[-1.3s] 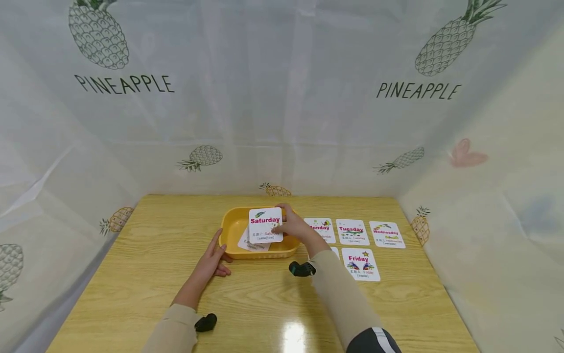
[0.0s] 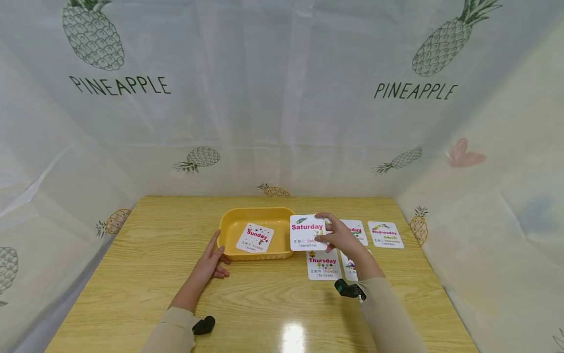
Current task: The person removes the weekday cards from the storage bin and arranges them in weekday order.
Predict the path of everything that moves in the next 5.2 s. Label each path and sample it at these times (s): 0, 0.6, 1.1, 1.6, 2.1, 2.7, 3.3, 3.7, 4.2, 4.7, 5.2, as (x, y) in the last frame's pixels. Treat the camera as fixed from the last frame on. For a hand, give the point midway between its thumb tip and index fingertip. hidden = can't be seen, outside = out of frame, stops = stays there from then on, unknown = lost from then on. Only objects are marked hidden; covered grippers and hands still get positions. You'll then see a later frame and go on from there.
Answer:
Saturday flashcard: (308, 232) (329, 242) (353, 251) (374, 262) (387, 266) (394, 268) stops
right hand: (317, 229) (341, 242) (361, 254) (380, 264) (392, 268) (401, 269) (403, 269) (403, 270) (404, 271) (404, 268) (384, 252)

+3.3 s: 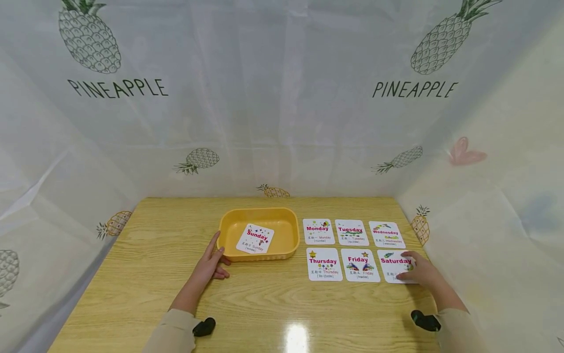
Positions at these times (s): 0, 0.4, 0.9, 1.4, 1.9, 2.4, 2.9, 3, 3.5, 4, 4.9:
right hand: (404, 269) (404, 271) (406, 271) (406, 268) (385, 252) (348, 248) (315, 250) (308, 249) (281, 240) (267, 237) (259, 241)

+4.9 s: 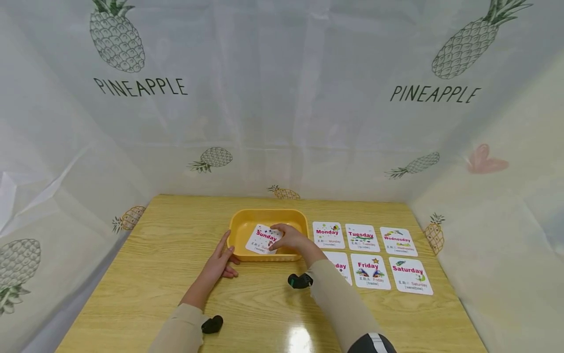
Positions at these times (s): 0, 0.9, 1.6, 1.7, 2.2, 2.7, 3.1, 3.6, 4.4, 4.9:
Sunday flashcard: (264, 240) (259, 240) (257, 238) (257, 238) (262, 232) (276, 234) (287, 246) (303, 255) (329, 289) (338, 305)
right hand: (270, 241) (267, 239) (265, 238) (266, 237) (275, 230) (292, 225) (303, 232) (319, 241) (346, 276) (354, 293)

